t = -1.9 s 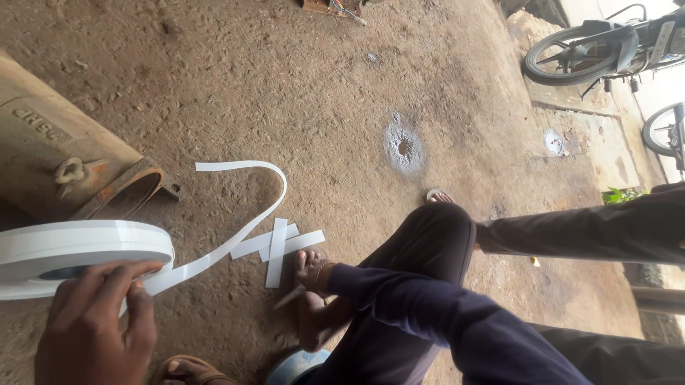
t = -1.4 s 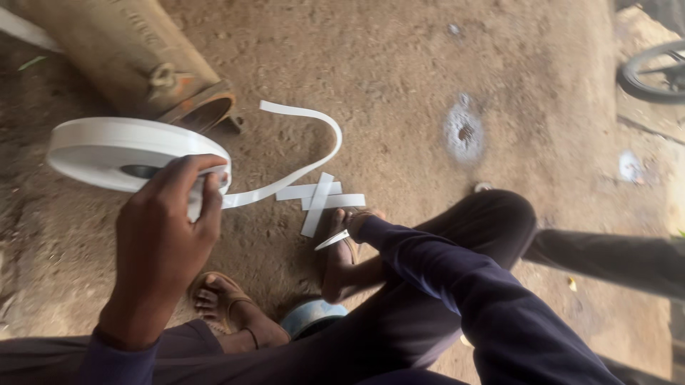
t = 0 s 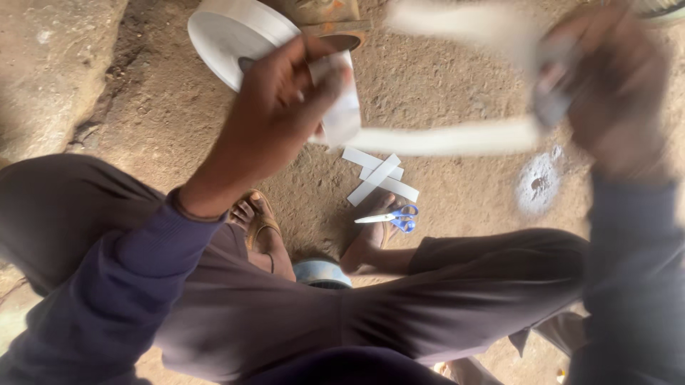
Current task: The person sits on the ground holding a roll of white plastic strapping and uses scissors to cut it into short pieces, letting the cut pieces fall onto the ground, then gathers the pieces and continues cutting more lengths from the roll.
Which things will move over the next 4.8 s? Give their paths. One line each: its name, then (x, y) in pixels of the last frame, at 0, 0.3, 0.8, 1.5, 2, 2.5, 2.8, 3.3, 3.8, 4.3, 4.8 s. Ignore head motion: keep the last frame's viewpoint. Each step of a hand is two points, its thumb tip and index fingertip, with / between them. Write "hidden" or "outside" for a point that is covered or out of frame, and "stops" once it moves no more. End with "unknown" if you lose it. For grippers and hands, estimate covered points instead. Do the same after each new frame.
loose end of white strapping roll: (471, 137) (366, 197) (361, 129) (359, 222) (361, 226) (359, 232) (350, 239) (347, 239) (337, 202) (349, 193) (346, 181)
short white strap piece: (338, 98) (350, 155) (356, 158) (360, 205) (365, 212) (362, 218) (353, 225) (348, 226) (329, 187) (343, 176) (340, 154)
left hand: (346, 83)/(349, 75) (354, 122)/(356, 135) (367, 151)/(348, 104) (364, 189)/(355, 162) (367, 199)/(360, 180) (368, 207)/(363, 185) (357, 212)/(352, 195) (350, 211)/(347, 196) (301, 133)/(287, 124) (319, 123)/(306, 108) (303, 93)/(288, 81)
right hand: (583, 48)/(564, 45) (402, 225)/(396, 216) (373, 191)/(369, 171) (375, 216)/(367, 212) (370, 231)/(373, 220) (379, 227)/(369, 225) (367, 234)/(360, 231) (365, 233)/(356, 231) (377, 240)/(366, 239) (393, 226)/(380, 233) (401, 220)/(386, 220)

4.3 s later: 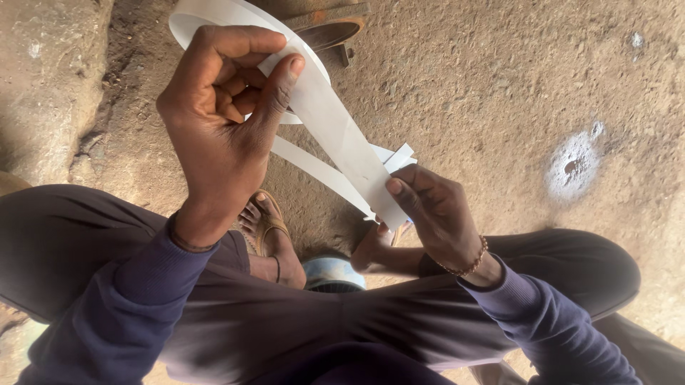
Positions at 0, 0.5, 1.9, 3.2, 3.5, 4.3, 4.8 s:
blue-handled scissors: (393, 196) (393, 196) (393, 196) (393, 196) (393, 196) (410, 196) (416, 166)
loose end of white strapping roll: (348, 155) (348, 137) (356, 119) (361, 108) (384, 117) (392, 94) (368, 63)
short white strap piece: (332, 130) (327, 105) (334, 85) (256, 158) (361, 147) (360, 107) (333, 71)
left hand: (295, 64)/(276, 44) (273, 27)/(253, 12) outside (355, 168)/(357, 162) (353, 152)/(340, 156) (373, 108)/(359, 117) (350, 67)/(344, 82)
right hand: (394, 188)/(381, 196) (402, 181)/(387, 183) (408, 167)/(395, 167) (370, 168)/(370, 161) (436, 111)/(426, 99) (422, 210)/(410, 172) (419, 187)/(421, 167)

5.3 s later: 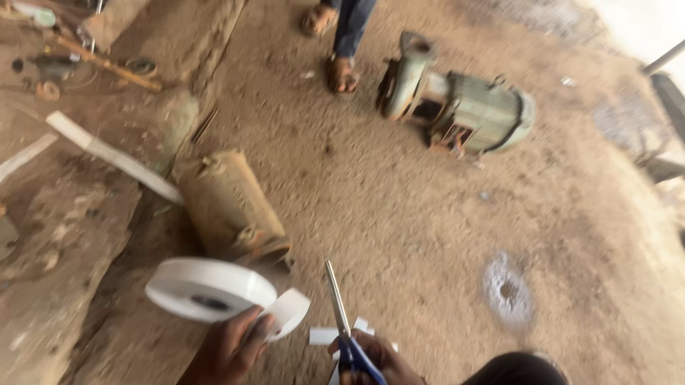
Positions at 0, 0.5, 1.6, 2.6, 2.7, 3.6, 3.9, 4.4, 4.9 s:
blue-handled scissors: (346, 334) (332, 373) (329, 381) (330, 383) (330, 382) (331, 383) (333, 378) outside outside
loose end of white strapping roll: (289, 310) (286, 307) (310, 323) (312, 322) (312, 321) (230, 346) stops
short white strap piece: (264, 324) (258, 329) (291, 347) (294, 350) (293, 349) (294, 352) (288, 342) (308, 348) (299, 347)
short white strap piece: hidden hidden hidden hidden hidden (300, 348) (293, 335) (320, 336) (320, 364)
left hand: (270, 315)/(275, 308) (269, 321)/(272, 335) (301, 344)/(295, 351) (304, 347)/(298, 354) (304, 346)/(297, 355) (305, 349)/(303, 351) (297, 340)/(297, 347) (320, 342)/(317, 332) (306, 334)/(307, 326)
right hand: (346, 359)/(332, 344) outside outside outside outside outside outside/(339, 373) outside/(380, 374) (362, 335)/(335, 347)

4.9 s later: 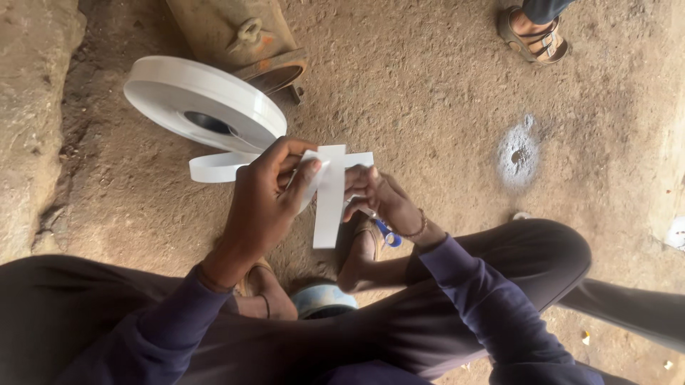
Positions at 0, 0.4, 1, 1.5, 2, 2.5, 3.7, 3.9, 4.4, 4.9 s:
loose end of white strapping roll: (219, 167) (219, 167) (282, 172) (277, 175) (294, 167) (299, 167) (377, 86) (434, 130) (386, 176) (393, 189)
short white strap piece: (307, 176) (284, 149) (225, 108) (229, 114) (230, 126) (236, 136) (293, 178) (219, 206) (400, 44) (354, 168)
short white strap piece: (330, 197) (361, 179) (378, 176) stops
left hand: (318, 164)/(318, 155) (291, 136)/(291, 127) (223, 94)/(231, 89) (236, 100)/(234, 98) (236, 109)/(240, 101) (247, 124)/(250, 115) (316, 175)/(317, 164) (318, 201)/(317, 200) (336, 212)/(338, 206) (344, 212)/(343, 205)
right hand: (376, 174)/(343, 182) (367, 173)/(366, 164) (305, 168)/(307, 137) (303, 172)/(304, 148) (258, 187)/(274, 145) (255, 186)/(270, 141) (322, 98)/(323, 68) (407, 75)/(420, 33) (411, 94)/(511, 12) (366, 178)/(365, 177)

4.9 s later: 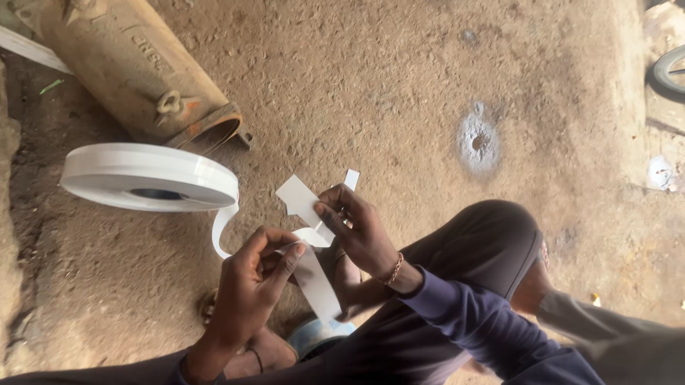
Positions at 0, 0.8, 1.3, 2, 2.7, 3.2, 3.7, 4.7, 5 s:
loose end of white strapping roll: (305, 237) (286, 264) (300, 277) (301, 272) (305, 276) (305, 276) (304, 279) (260, 255) (254, 253)
short white strap piece: (305, 203) (287, 251) (304, 266) (295, 256) (297, 258) (298, 258) (294, 259) (237, 236) (226, 232)
left hand: (299, 252)/(299, 243) (277, 239)/(261, 209) (279, 236)/(272, 229) (293, 246)/(280, 222) (287, 243)/(276, 230) (286, 243)/(276, 230) (279, 237)/(272, 227) (181, 204)/(165, 205) (161, 203)/(148, 203)
right hand: (317, 211)/(319, 209) (304, 255)/(298, 256) (311, 271)/(308, 256) (311, 268)/(308, 262) (313, 258)/(306, 259) (310, 261)/(307, 260) (310, 262)/(303, 259) (313, 273)/(308, 266) (313, 266)/(306, 265)

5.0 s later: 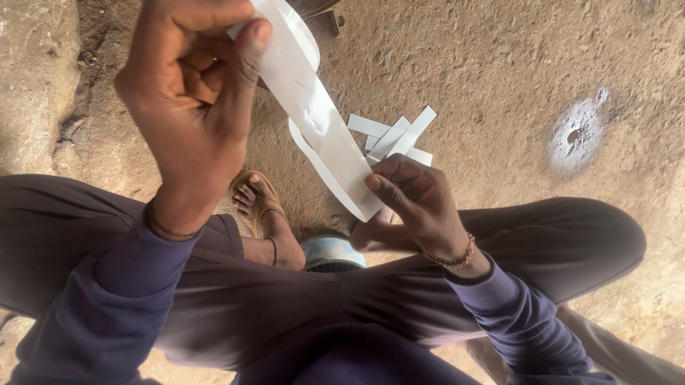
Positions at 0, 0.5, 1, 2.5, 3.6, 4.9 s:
blue-handled scissors: hidden hidden hidden (396, 166) (402, 173) (448, 137)
loose end of white strapping roll: (330, 144) (326, 140) (328, 154) (345, 118) (342, 92) (339, 93)
short white strap piece: (308, 107) (298, 100) (269, 93) (243, 163) (230, 139) hidden
left hand: (260, 32)/(245, 24) (244, 28)/(226, 19) (301, 114)/(284, 33) (358, 144)/(349, 143) (349, 129)/(338, 126) (324, 109)/(312, 123)
right hand: (377, 187)/(365, 183) (376, 186)/(367, 182) (366, 211)/(363, 188) (399, 173)/(400, 160) (405, 177)/(413, 151) (448, 183)/(416, 157)

